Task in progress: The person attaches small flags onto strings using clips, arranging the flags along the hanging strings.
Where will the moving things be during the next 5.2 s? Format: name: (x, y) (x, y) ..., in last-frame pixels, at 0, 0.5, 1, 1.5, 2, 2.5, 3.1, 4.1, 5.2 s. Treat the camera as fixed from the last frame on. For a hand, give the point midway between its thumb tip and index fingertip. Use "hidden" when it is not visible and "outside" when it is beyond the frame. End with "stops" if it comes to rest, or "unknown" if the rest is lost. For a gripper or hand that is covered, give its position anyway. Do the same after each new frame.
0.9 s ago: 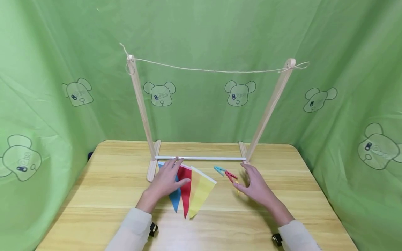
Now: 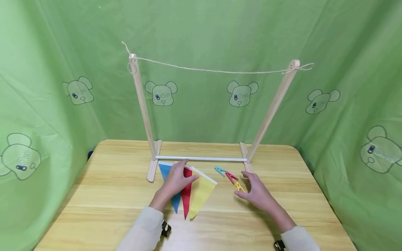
left hand: (203, 167) (205, 166) (204, 166) (206, 167) (206, 168) (206, 169) (206, 172) stops
right hand: (248, 180) (248, 185) (248, 188) (248, 191) (249, 192) (249, 192) (250, 192) stops

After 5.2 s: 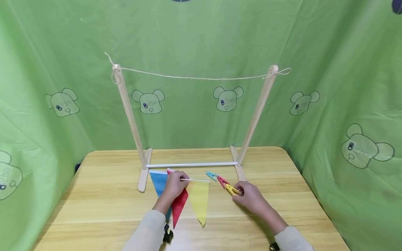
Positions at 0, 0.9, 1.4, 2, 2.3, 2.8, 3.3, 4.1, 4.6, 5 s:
yellow triangular flag: (199, 197) (199, 195) (199, 195) (198, 191) (199, 187) (197, 185) (199, 182) (200, 173) (201, 168) (201, 164)
yellow clothespin: (232, 190) (234, 183) (234, 180) (234, 178) (236, 174) (236, 169) (235, 165) (236, 156) (237, 151) (237, 148)
left hand: (199, 179) (200, 178) (200, 178) (199, 175) (200, 173) (199, 170) (201, 169) (203, 160) (204, 155) (203, 151)
right hand: (243, 193) (245, 184) (244, 181) (246, 179) (247, 174) (247, 170) (246, 165) (247, 156) (248, 152) (248, 149)

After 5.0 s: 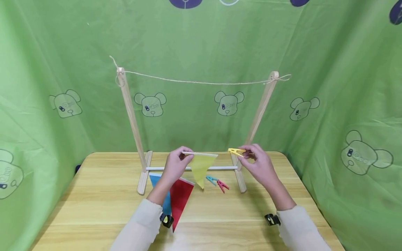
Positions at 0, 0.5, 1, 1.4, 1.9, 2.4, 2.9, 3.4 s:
yellow triangular flag: (202, 167) (204, 162) (206, 157) (210, 153) (214, 148) (217, 142) (221, 135) (223, 130)
yellow clothespin: (237, 151) (238, 147) (239, 141) (240, 136) (244, 129) (247, 121) (252, 112) (257, 102)
left hand: (204, 154) (206, 149) (209, 144) (212, 140) (216, 135) (219, 129) (221, 121) (223, 116)
right hand: (248, 153) (250, 148) (251, 143) (253, 138) (257, 131) (262, 122) (265, 113) (271, 103)

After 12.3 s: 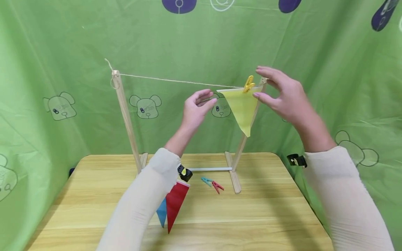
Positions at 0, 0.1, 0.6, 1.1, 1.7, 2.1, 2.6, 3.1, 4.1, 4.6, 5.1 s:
left hand: (223, 96) (221, 96) (213, 102) (202, 112) (192, 129) (191, 140) (189, 151) (184, 157) (176, 172) (175, 175) (176, 176)
right hand: (265, 84) (266, 86) (272, 99) (273, 112) (262, 129) (251, 139) (243, 150) (236, 160) (228, 178) (228, 181) (228, 184)

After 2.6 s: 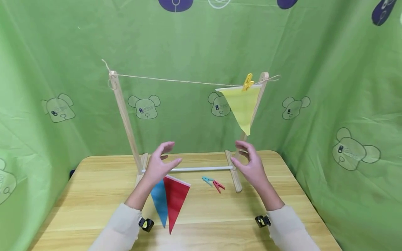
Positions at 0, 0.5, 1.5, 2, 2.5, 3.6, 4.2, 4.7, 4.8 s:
left hand: (189, 150) (184, 157) (177, 172) (175, 175) (176, 176) (178, 178) stops
right hand: (243, 149) (236, 159) (228, 177) (228, 180) (228, 183) (228, 187) stops

